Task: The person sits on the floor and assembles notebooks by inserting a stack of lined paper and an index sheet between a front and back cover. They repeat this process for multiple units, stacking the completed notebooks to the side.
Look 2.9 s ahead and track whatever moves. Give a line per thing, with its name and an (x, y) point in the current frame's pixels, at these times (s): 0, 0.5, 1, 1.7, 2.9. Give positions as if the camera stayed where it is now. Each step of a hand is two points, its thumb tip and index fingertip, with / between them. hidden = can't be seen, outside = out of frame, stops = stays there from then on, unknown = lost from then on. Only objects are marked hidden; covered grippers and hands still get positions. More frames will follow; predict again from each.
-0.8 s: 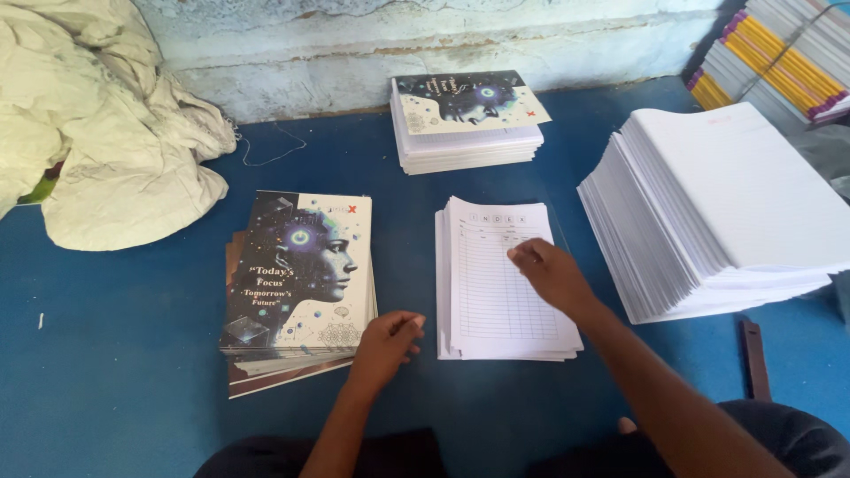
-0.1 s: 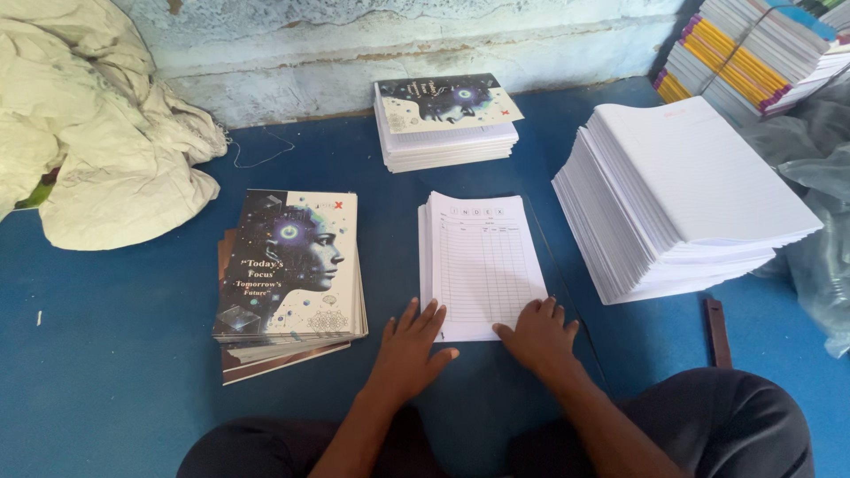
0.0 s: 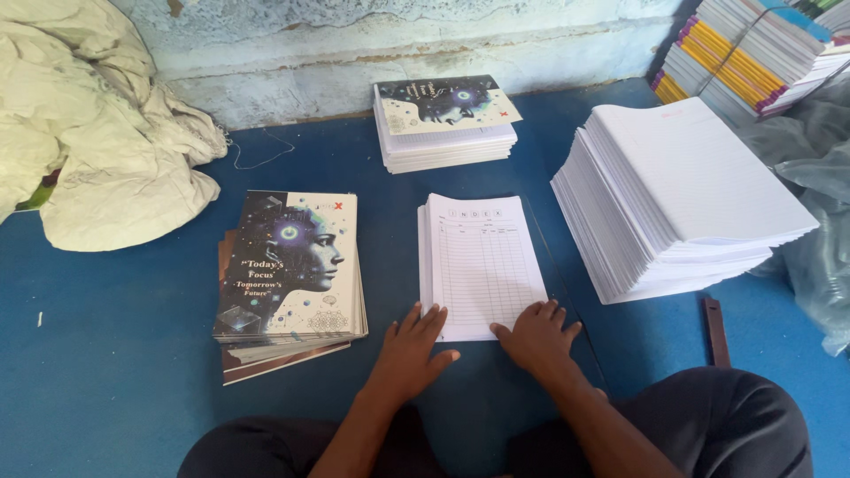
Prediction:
folded bundle of white lined paper: (704, 170) (704, 170) (704, 170) (697, 171) (658, 193)
left hand: (456, 356)/(441, 312) (454, 360)/(443, 317) (451, 346)/(446, 309) (442, 335)/(437, 331) (587, 214)/(586, 224)
right hand: (493, 327)/(543, 304) (490, 328)/(539, 309) (496, 322)/(534, 311) (635, 201)/(662, 175) (634, 220)/(647, 214)

